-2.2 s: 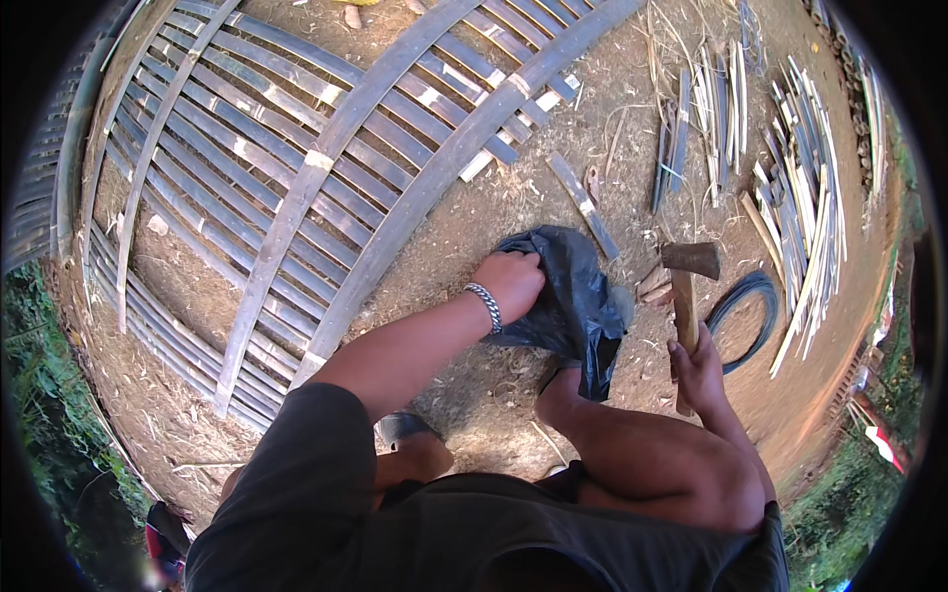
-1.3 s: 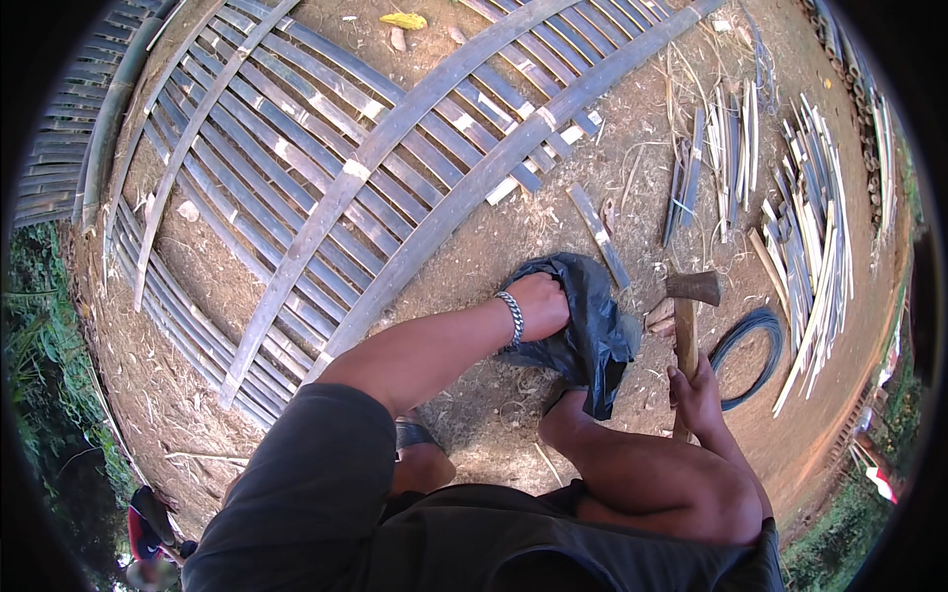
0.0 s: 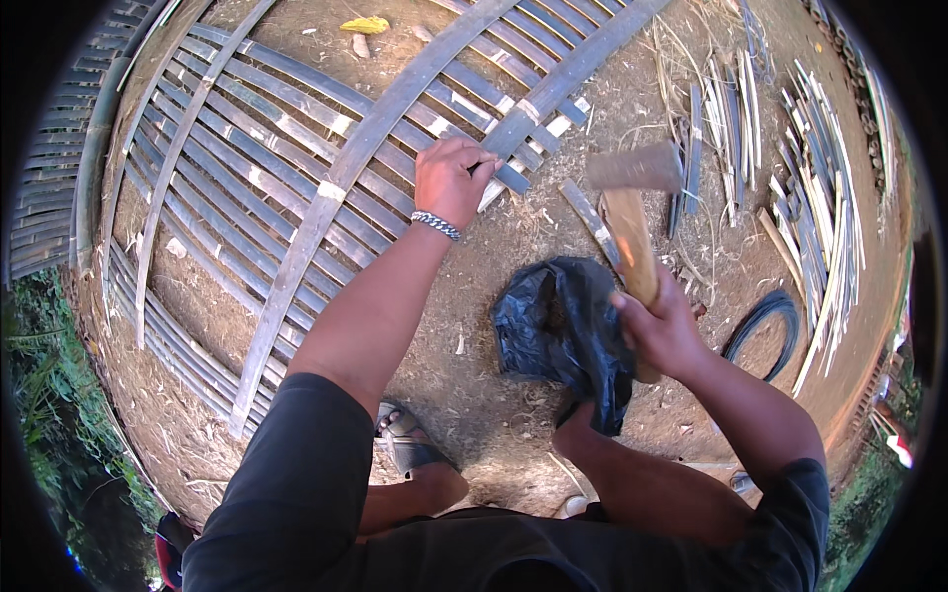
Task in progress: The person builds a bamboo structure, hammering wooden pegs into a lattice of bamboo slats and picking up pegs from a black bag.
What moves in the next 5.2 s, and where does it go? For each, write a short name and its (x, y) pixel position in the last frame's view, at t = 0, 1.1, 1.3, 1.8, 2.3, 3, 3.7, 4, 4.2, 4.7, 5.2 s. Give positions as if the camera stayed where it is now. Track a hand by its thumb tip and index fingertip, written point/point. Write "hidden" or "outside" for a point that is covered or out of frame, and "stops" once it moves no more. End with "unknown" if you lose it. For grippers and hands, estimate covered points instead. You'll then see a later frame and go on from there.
wooden-handled hatchet: (631, 229) (521, 211) (514, 205) (530, 218) (566, 188) (515, 236) (586, 310) (521, 259) (520, 235) (504, 221) (565, 284)
left hand: (496, 164)/(491, 162) (497, 167)/(493, 168) (495, 166)/(492, 168) (494, 166)/(492, 170) (459, 161)/(458, 138) (440, 182)/(439, 143) (444, 185)/(448, 141) stops
right hand: (614, 297)/(623, 274) (492, 262)/(519, 241) (493, 260)/(521, 236) (495, 257)/(525, 227) (522, 242)/(553, 222) (491, 275)/(519, 248) (502, 278)/(522, 255) (489, 278)/(519, 248) (488, 273)/(510, 242) (488, 271)/(513, 247) (494, 280)/(521, 256)

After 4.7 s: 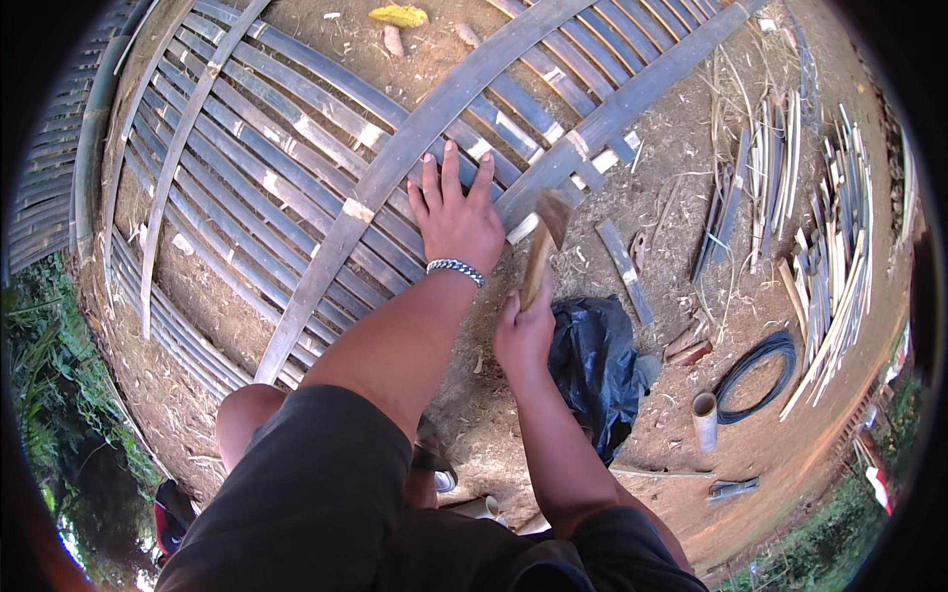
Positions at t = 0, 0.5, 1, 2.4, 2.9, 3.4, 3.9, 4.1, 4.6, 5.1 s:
wooden-handled hatchet: (539, 252) (590, 322) (573, 308) (586, 272) (562, 259) (568, 266) (569, 227) (592, 301) (546, 233) (543, 237)
right hand: (517, 302)/(544, 279) (523, 311)/(551, 287) (523, 318)/(545, 301) (622, 307)/(622, 287) (611, 274)/(607, 257) (600, 289)/(600, 264) (550, 282)/(567, 265) (547, 296)/(564, 278) (531, 289)/(537, 285) (534, 291)/(538, 283)

